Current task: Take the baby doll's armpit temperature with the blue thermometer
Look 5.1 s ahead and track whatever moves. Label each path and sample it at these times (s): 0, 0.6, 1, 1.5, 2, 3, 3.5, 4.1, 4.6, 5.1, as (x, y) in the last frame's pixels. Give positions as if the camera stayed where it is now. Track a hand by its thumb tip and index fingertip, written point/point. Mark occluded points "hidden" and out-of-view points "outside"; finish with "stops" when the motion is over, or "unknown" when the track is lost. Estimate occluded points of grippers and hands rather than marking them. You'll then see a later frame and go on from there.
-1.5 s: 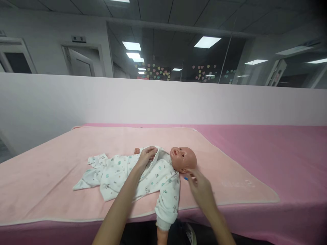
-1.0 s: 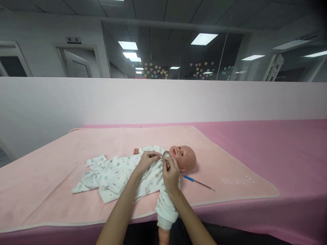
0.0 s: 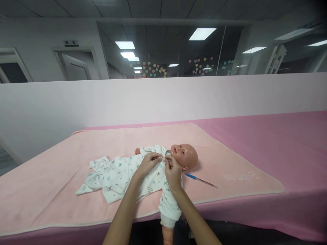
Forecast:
white patterned baby onesie: (143, 176) (142, 176) (140, 177) (139, 180) (135, 178) stops
left hand: (162, 159)/(164, 158) (158, 164)/(159, 157) (146, 168)/(150, 162) (151, 170)/(153, 166) (151, 171)/(151, 168) (149, 174)/(148, 177) (142, 171)/(141, 169) (140, 178)/(141, 177) (138, 180)/(137, 175) (140, 183)/(138, 181)
right hand: (167, 160)/(165, 159) (163, 166)/(157, 159) (155, 167)/(151, 163) (155, 166)/(152, 166) (155, 166)/(153, 167) (155, 166)/(153, 167) (153, 169)/(151, 168) (145, 177)/(138, 174) (141, 178)/(139, 179) (143, 178)/(141, 179)

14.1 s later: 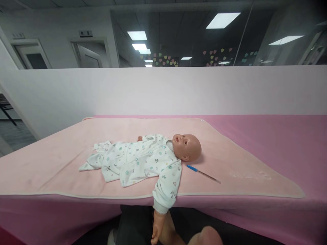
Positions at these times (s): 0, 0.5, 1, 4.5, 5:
blue-tipped thermometer: (203, 174) (203, 174) (203, 174) hidden (197, 190)

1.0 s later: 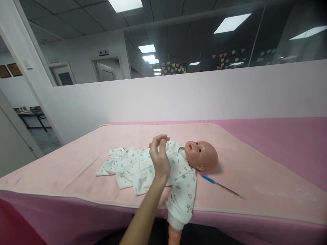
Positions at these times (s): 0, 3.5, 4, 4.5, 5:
blue-tipped thermometer: (222, 186) hidden (218, 204) (217, 178) (217, 183)
left hand: (163, 142)/(168, 137) (175, 158)/(178, 156) stops

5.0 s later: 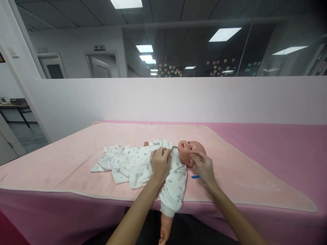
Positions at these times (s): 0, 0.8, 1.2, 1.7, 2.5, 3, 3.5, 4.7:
left hand: (169, 154)/(172, 152) (167, 153)/(169, 153) (153, 155)/(155, 156) (155, 160)/(157, 159) (155, 156)/(156, 157) (157, 158)/(158, 158) (149, 161)/(147, 161) (146, 161)/(145, 162)
right hand: (190, 154)/(189, 154) (172, 154)/(170, 150) (162, 160)/(155, 158) (163, 161)/(155, 157) (159, 157)/(155, 157) (161, 157)/(157, 157) (165, 155)/(161, 156) (164, 155)/(160, 156)

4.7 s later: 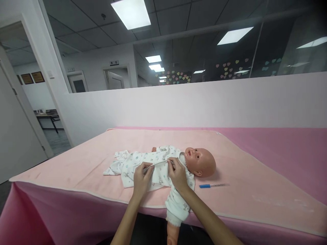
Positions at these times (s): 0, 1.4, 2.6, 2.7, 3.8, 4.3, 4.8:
blue-tipped thermometer: (214, 185) (214, 185) (213, 172) (196, 153) hidden hidden hidden
left hand: (153, 166)/(152, 168) (148, 168)/(150, 166) (163, 142)/(162, 142) (165, 137)/(166, 136) (162, 148)/(161, 149) (161, 147)/(161, 148) (163, 147)/(162, 152)
right hand: (170, 161)/(166, 162) (171, 161)/(168, 160) (228, 167)/(221, 168) (208, 151)/(202, 152) (191, 149)/(187, 151) (203, 147)/(197, 152) (203, 146)/(198, 150)

